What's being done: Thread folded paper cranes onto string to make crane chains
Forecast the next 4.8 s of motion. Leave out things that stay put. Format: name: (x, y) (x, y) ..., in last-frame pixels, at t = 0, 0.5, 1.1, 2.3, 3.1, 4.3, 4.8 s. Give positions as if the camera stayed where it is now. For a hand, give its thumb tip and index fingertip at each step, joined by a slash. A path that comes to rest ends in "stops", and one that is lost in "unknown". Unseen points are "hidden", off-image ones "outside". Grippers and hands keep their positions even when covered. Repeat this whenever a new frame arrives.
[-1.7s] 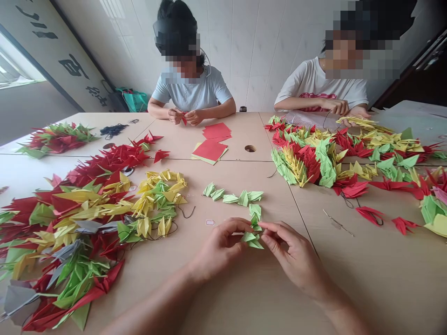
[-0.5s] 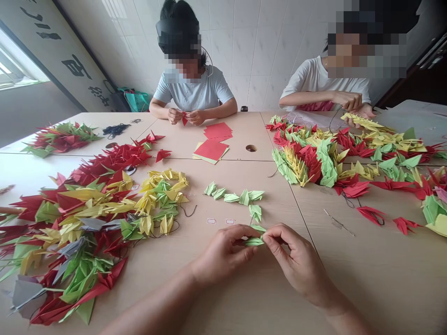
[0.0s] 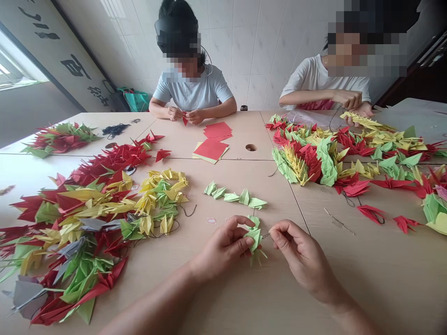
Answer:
green paper crane chain: (251, 208) (251, 208) (245, 211) (235, 208) (237, 234) (261, 234) (255, 233)
left hand: (255, 237)/(254, 230) (257, 238)/(255, 239) (254, 237)/(253, 240) (247, 232)/(253, 232) (257, 247)/(258, 240) (246, 235)/(252, 235) (255, 247)/(252, 229)
right hand: (273, 231)/(273, 241) (289, 221)/(283, 228) (304, 214)/(301, 224) (287, 240)/(290, 255) (298, 235)/(298, 243) (338, 224)/(338, 233) (339, 232)/(337, 241)

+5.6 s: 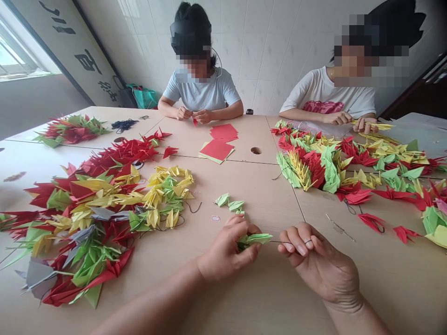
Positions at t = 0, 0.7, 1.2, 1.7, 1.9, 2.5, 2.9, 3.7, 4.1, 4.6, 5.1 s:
green paper crane chain: (246, 234) (240, 211) (238, 206) (239, 209) (240, 212) (260, 232) (262, 227) (268, 220) (265, 226) (258, 231) (260, 227)
left hand: (259, 245)/(260, 242) (251, 244)/(261, 243) (242, 233)/(252, 233) (248, 243)/(261, 241) (258, 251)/(264, 238) (250, 240)/(255, 226) (253, 237)/(250, 222) (248, 230)/(252, 217) (245, 227)/(260, 218) (250, 231)/(264, 226) (246, 225)/(253, 221)
right hand: (314, 236)/(314, 248) (323, 231)/(322, 241) (306, 219)/(305, 228) (259, 244)/(253, 223) (261, 240)/(267, 251) (286, 231)/(283, 238) (290, 223)/(292, 234) (301, 215)/(307, 230) (292, 221)/(291, 204) (272, 233)/(272, 238) (279, 232)/(279, 239)

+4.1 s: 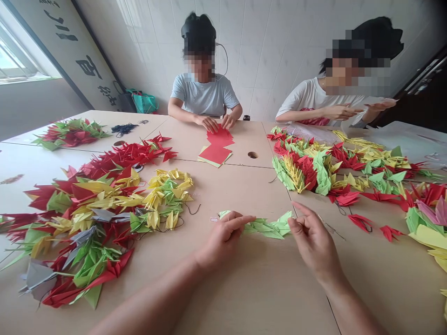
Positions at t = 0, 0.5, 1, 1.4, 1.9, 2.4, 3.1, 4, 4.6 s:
green paper crane chain: (261, 226) (255, 230) (256, 227) (259, 226) (271, 223) (267, 231) (270, 224) (228, 223) (254, 231)
left hand: (242, 227)/(256, 219) (247, 231)/(261, 226) (243, 225)/(250, 221) (246, 227)/(251, 223) (240, 224)/(245, 216) (263, 246)/(264, 221) (265, 227)/(268, 226) (268, 231)/(269, 233) (255, 232)/(253, 232)
right hand: (286, 220)/(285, 205) (268, 233)/(268, 238) (274, 232)/(274, 238) (275, 231)/(274, 235) (295, 226)/(293, 219) (301, 233)/(292, 221) (296, 234)/(293, 236) (290, 233)/(289, 239) (292, 233)/(289, 236)

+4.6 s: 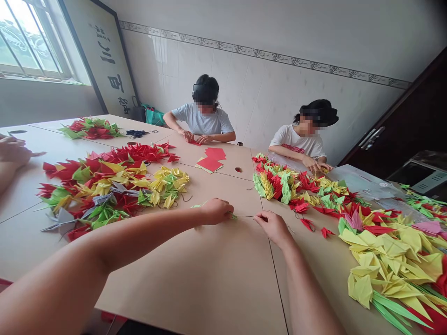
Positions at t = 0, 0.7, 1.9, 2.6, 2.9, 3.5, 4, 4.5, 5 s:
green paper crane chain: (230, 216) (195, 211) (216, 224) (221, 234) (222, 233) (218, 237) (218, 239) (221, 240) (221, 241)
left hand: (231, 216)/(230, 218) (223, 225)/(224, 227) (189, 225)/(201, 205) (186, 225)/(202, 212) (195, 233)/(206, 214) (195, 241)/(202, 226) (193, 238)/(200, 228) (202, 240)/(207, 228) (211, 238)/(213, 238)
right hand: (256, 217)/(254, 221) (234, 229)/(232, 233) (266, 249)/(265, 255) (278, 259)/(275, 260) (275, 259)/(272, 259) (272, 262)/(269, 263) stops

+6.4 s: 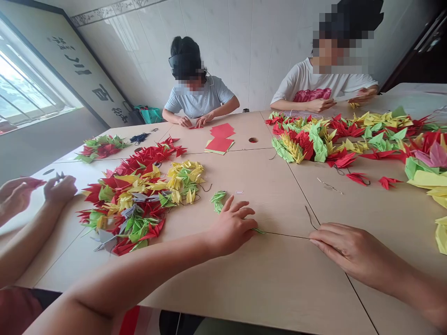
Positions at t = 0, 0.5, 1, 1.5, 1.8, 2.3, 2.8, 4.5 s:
green paper crane chain: (225, 205) (238, 217) (246, 214) (250, 209) (250, 209) (252, 216) (251, 216) (247, 216)
left hand: (256, 233)/(258, 231) (223, 199)/(222, 186) (212, 202)/(228, 191) (220, 205)/(224, 203) (221, 197)/(220, 202) (226, 212)/(228, 210) (228, 216)/(233, 212) (228, 219)/(230, 213)

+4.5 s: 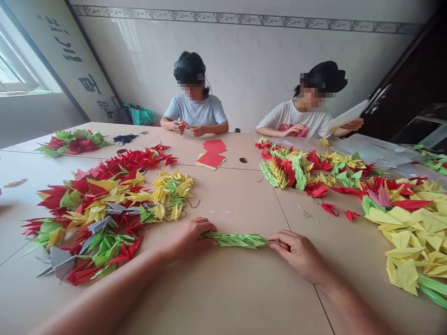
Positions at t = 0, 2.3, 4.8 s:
green paper crane chain: (236, 240) (290, 163) (297, 173)
left hand: (217, 242)/(219, 236) (210, 211)/(214, 219) (191, 204)/(196, 201)
right hand: (272, 243)/(268, 246) (292, 154)/(296, 159) unknown

